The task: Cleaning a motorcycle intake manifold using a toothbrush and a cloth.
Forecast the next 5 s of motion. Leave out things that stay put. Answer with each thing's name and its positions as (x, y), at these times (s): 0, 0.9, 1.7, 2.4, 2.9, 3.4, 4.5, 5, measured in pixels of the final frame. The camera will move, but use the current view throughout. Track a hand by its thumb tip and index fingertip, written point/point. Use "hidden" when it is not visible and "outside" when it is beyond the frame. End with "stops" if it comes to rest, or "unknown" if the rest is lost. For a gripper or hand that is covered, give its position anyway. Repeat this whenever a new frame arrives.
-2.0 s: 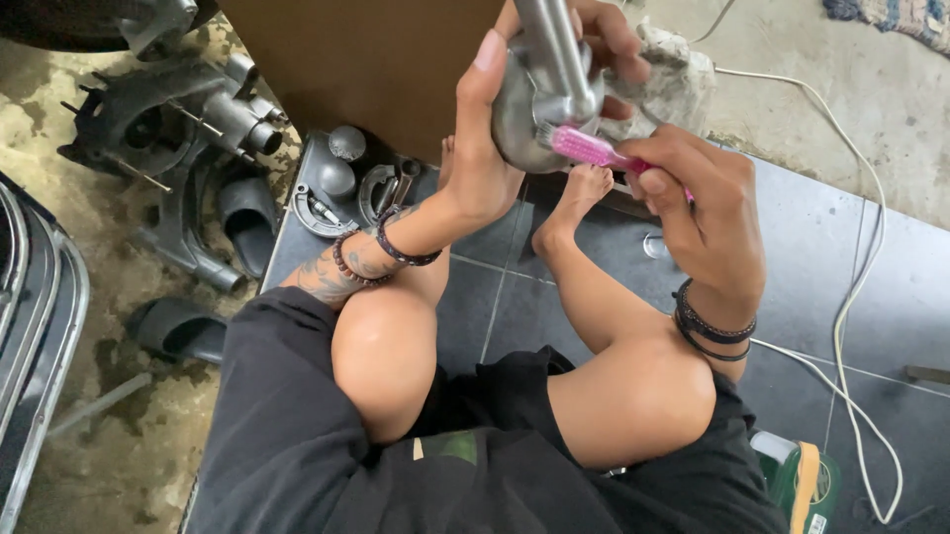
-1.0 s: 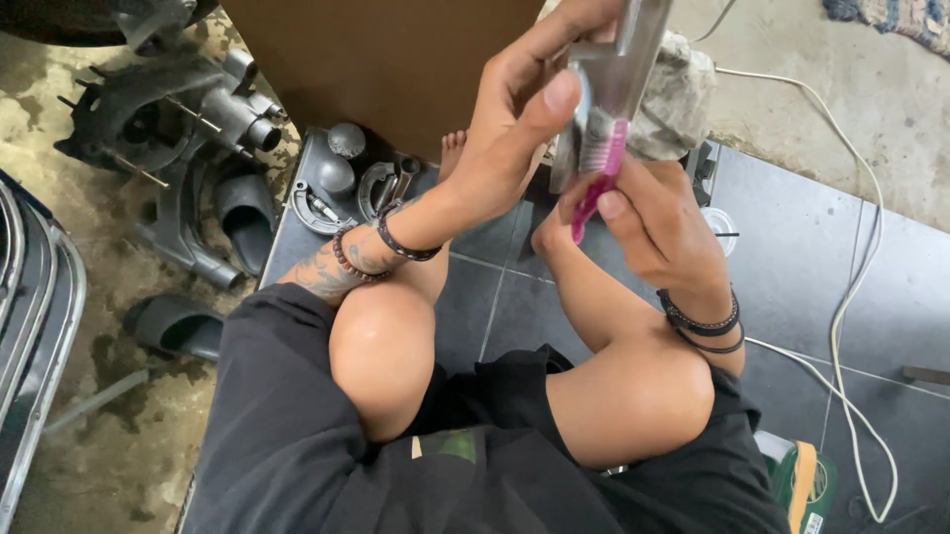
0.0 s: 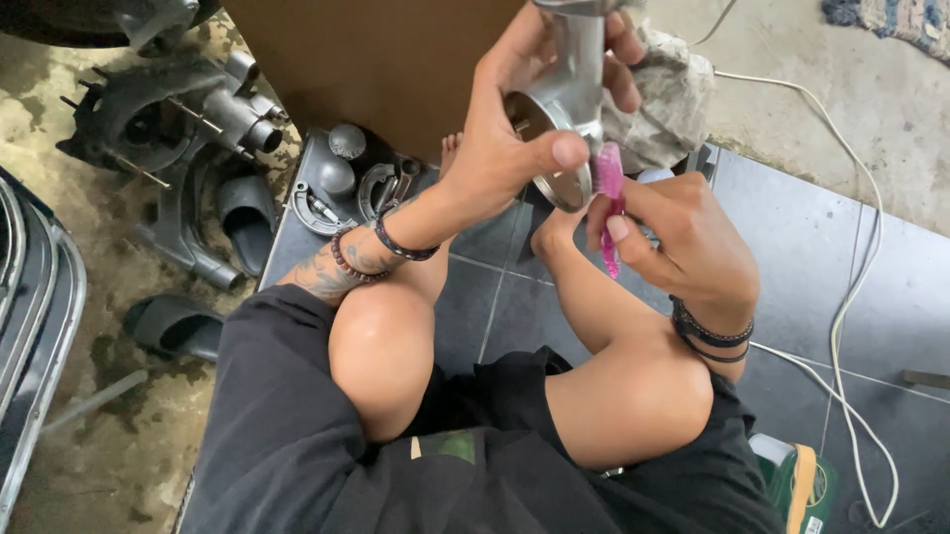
silver metal intake manifold: (567, 98) (596, 131) (582, 114) (530, 95) (575, 87) (661, 107) (583, 94) (633, 122)
pink toothbrush: (610, 202) (674, 153) (622, 195) (587, 195) (675, 141) (715, 88) (722, 133) (765, 128)
left hand: (592, 160)/(618, 19) (582, 106)/(633, 76) (568, 65)/(628, 65) (499, 13)/(591, 22) (515, 22)/outside (621, 119)/(640, 14) (550, 58)/outside (614, 128)/(668, 68)
right hand: (612, 225)/(603, 236) (669, 183)/(669, 173) (628, 208)/(638, 190) (605, 213)/(605, 199) (613, 179)/(656, 94) (678, 156)/(665, 100) (657, 184)/(654, 104) (667, 182)/(650, 160)

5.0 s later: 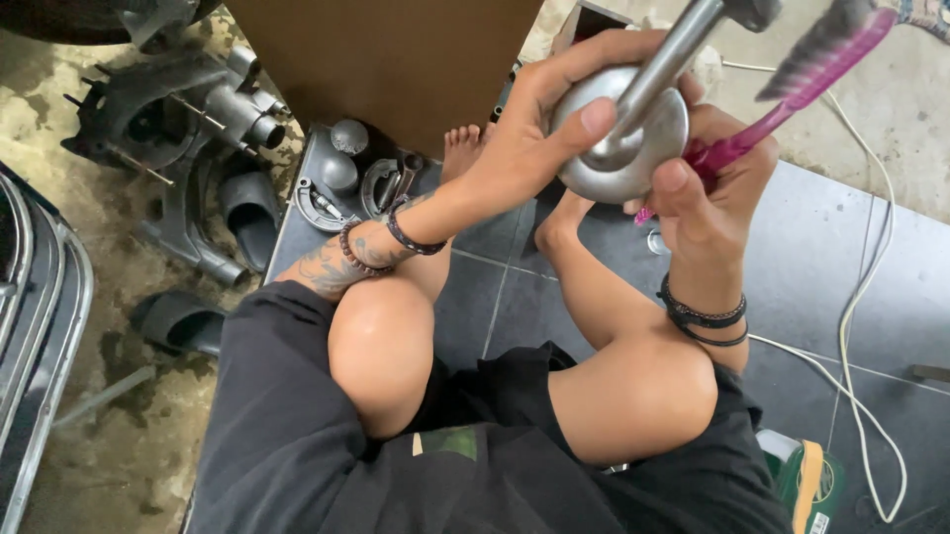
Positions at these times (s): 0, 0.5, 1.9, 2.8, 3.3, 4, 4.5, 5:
silver metal intake manifold: (635, 113) (570, 112) (625, 220) (507, 407) (493, 403) (582, 222) (574, 160) (483, 119)
pink toothbrush: (772, 119) (686, 127) (680, 213) (664, 331) (724, 297) (623, 263) (644, 202) (523, 194)
left hand: (616, 120)/(671, 56) (534, 47)/(621, 38) (622, 184)/(646, 179) (501, 365)/(545, 377) (459, 373)/(529, 361) (565, 214)/(585, 173) (557, 141)/(590, 109) (479, 110)/(478, 82)
right hand: (670, 175)/(654, 153) (712, 146)/(695, 139) (721, 195)/(727, 182) (701, 328)/(643, 307) (708, 326)/(684, 276) (634, 284)/(611, 258) (653, 232)/(626, 212) (536, 208)/(527, 193)

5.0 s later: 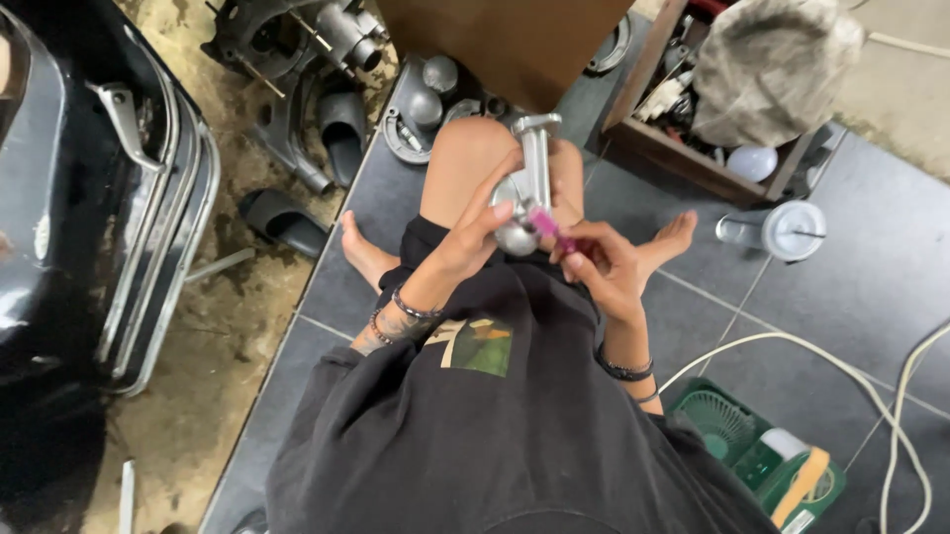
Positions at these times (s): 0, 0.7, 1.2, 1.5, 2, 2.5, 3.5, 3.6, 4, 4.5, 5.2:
silver metal intake manifold: (528, 190) (467, 173) (473, 178) (481, 184) (479, 184) (448, 171) (454, 176) (466, 184) (432, 171) (426, 164) (443, 148)
pink toothbrush: (560, 237) (527, 233) (521, 230) (532, 245) (516, 239) (523, 241) (520, 222) (524, 227) (505, 224) (498, 236) (496, 231)
left hand: (522, 197)/(536, 139) (505, 232)/(478, 127) (510, 241)/(477, 131) (472, 242)/(496, 137) (467, 219)/(493, 136) (439, 193)/(460, 125) (419, 157)/(493, 122) (434, 171)/(516, 131) (401, 165)/(469, 109) (393, 159)/(457, 106) (414, 158)/(444, 101)
right hand: (566, 254)/(564, 234) (539, 249)/(535, 231) (538, 246)/(532, 229) (535, 247)/(522, 238) (514, 250)/(505, 237) (532, 273)/(529, 241) (536, 256)/(540, 232) (536, 257)/(537, 222) (524, 255)/(526, 238) (511, 266)/(519, 248) (513, 257)/(517, 240)

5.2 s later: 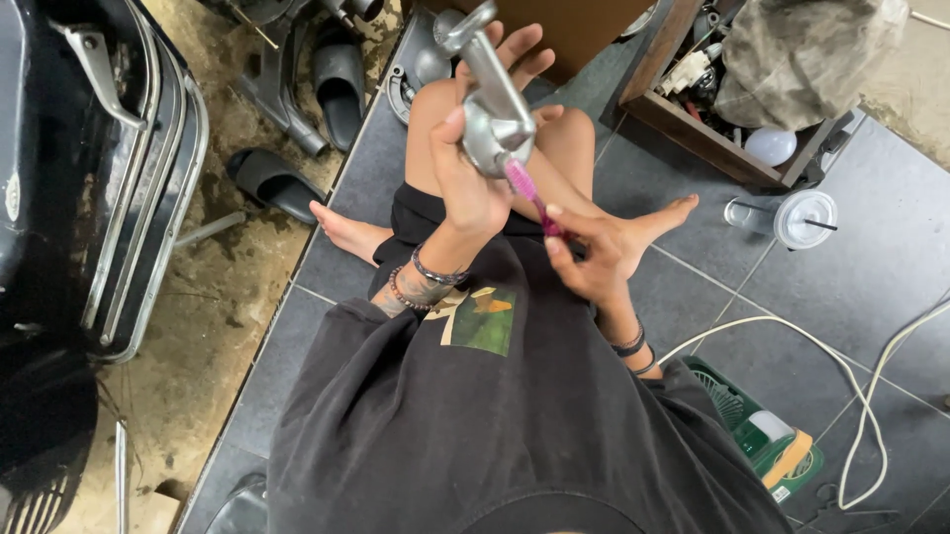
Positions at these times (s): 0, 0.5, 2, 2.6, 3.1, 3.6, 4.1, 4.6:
silver metal intake manifold: (494, 101) (512, 77) (589, 132) (570, 157) (570, 159) (583, 165) (572, 181) (587, 151)
pink toothbrush: (536, 200) (537, 191) (627, 163) (639, 164) (630, 159) (635, 163) (627, 170) (645, 180)
left hand: (461, 111)/(501, 44) (479, 139)/(490, 36) (583, 181)/(588, 103) (548, 137)/(588, 122) (591, 171)/(585, 128) (608, 184)/(604, 139) (580, 182)/(586, 147) (596, 158)/(598, 126)
right hand: (553, 230)/(559, 212) (554, 227)/(560, 201) (665, 169)/(653, 147) (657, 172)/(655, 148) (647, 168)/(655, 150) (650, 171)/(660, 152) (647, 174)/(655, 156) (655, 194)/(621, 163)

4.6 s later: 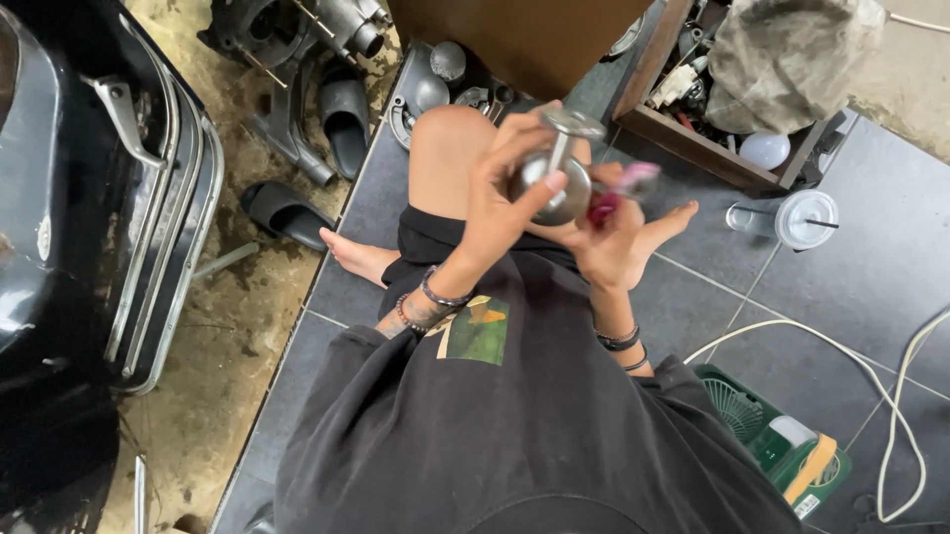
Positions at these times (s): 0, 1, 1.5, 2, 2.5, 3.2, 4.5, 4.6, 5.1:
silver metal intake manifold: (554, 171) (601, 190) (600, 187) (607, 198) (562, 202) (567, 131) (553, 147) (557, 150) (535, 156)
pink toothbrush: (619, 193) (660, 213) (659, 208) (678, 206) (610, 239) (654, 190) (594, 189) (594, 195) (558, 228)
left hand: (562, 176)/(562, 147) (537, 23)/outside unknown
right hand: (628, 206)/(596, 178) (615, 213)/(616, 209) (616, 209)/(614, 207) (626, 220)/(634, 206) (583, 213)/(590, 206) (667, 203)/(646, 167) (600, 194)/(595, 178) (600, 198)/(595, 181) (552, 236)/(554, 219)

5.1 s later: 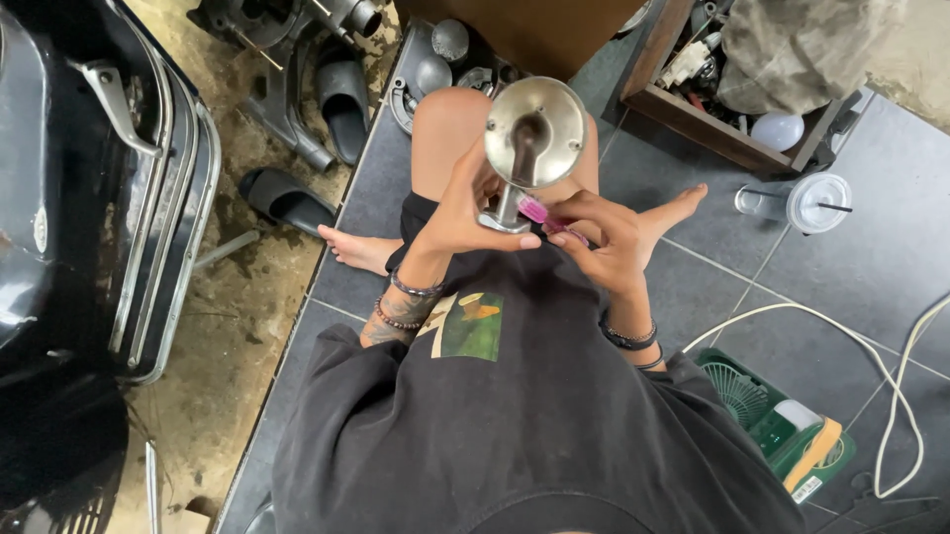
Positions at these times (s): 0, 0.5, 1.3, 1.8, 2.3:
silver metal intake manifold: (530, 148) (548, 151) (550, 138) (559, 158) (562, 163)
pink toothbrush: (555, 224) (556, 224) (571, 214) (562, 211) (580, 210)
left hand: (534, 244)/(523, 132) (542, 241)/(529, 125) (542, 232)/(528, 113) (551, 239)/(547, 124) (558, 241)/(550, 125)
right hand: (548, 232)/(550, 214) (561, 233)/(558, 215) (568, 223)/(577, 213) (567, 219)/(574, 208) (587, 217)/(582, 203)

